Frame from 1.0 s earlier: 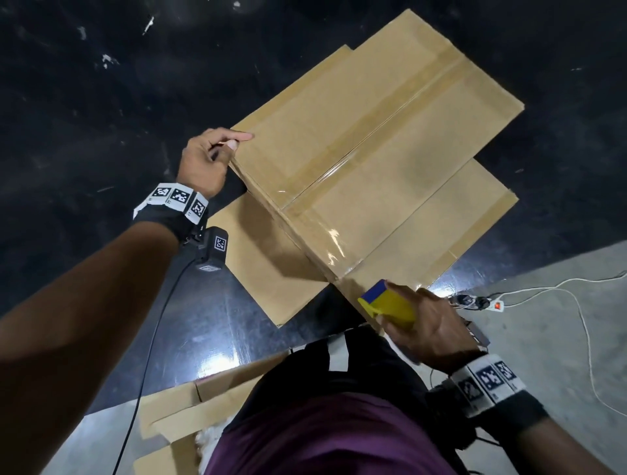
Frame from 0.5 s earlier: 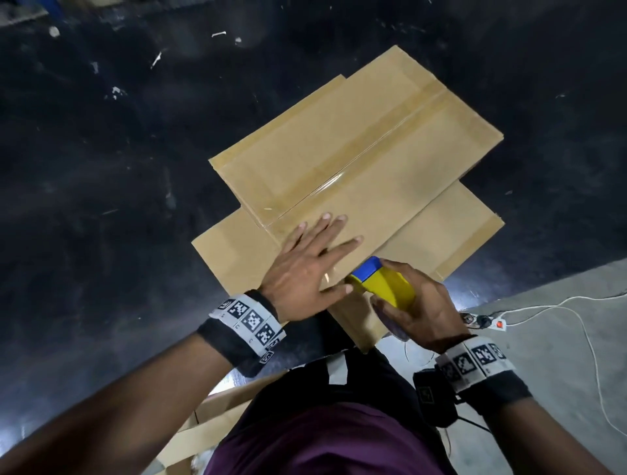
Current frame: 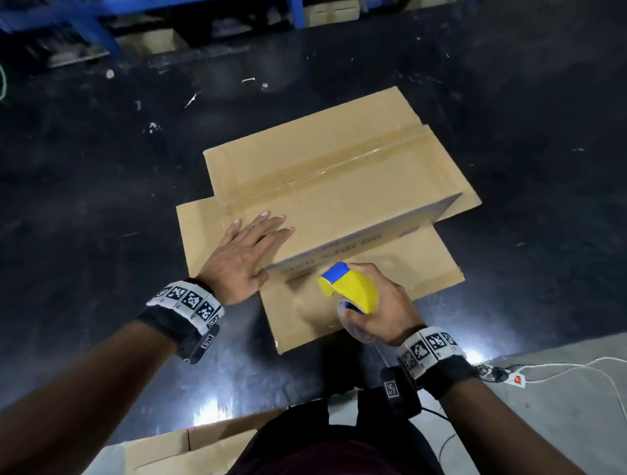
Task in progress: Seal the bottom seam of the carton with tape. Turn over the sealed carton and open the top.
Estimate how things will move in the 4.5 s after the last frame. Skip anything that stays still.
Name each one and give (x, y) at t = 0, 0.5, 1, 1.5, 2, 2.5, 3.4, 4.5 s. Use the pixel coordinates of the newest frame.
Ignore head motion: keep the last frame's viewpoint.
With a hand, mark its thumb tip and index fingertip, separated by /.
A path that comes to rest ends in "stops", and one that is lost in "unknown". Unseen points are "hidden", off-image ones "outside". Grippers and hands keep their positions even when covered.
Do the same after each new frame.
brown cardboard carton: (328, 196) (329, 189) (328, 192) (328, 192) (321, 197) (312, 194) outside (310, 133)
yellow and blue tape dispenser: (354, 297) (483, 252) (500, 249) (505, 231) stops
left hand: (264, 272)/(289, 225) (408, 240)/(417, 198) (414, 235)/(442, 190) (373, 200)/(360, 165) (249, 151)/(219, 138) (257, 145)/(218, 135) outside (215, 109)/(177, 80)
right hand: (346, 309)/(349, 267) (491, 255)/(490, 248) (506, 257)/(509, 255) (502, 199)/(516, 177) (374, 128)/(389, 94) (347, 123)/(368, 99) outside (381, 76)/(395, 41)

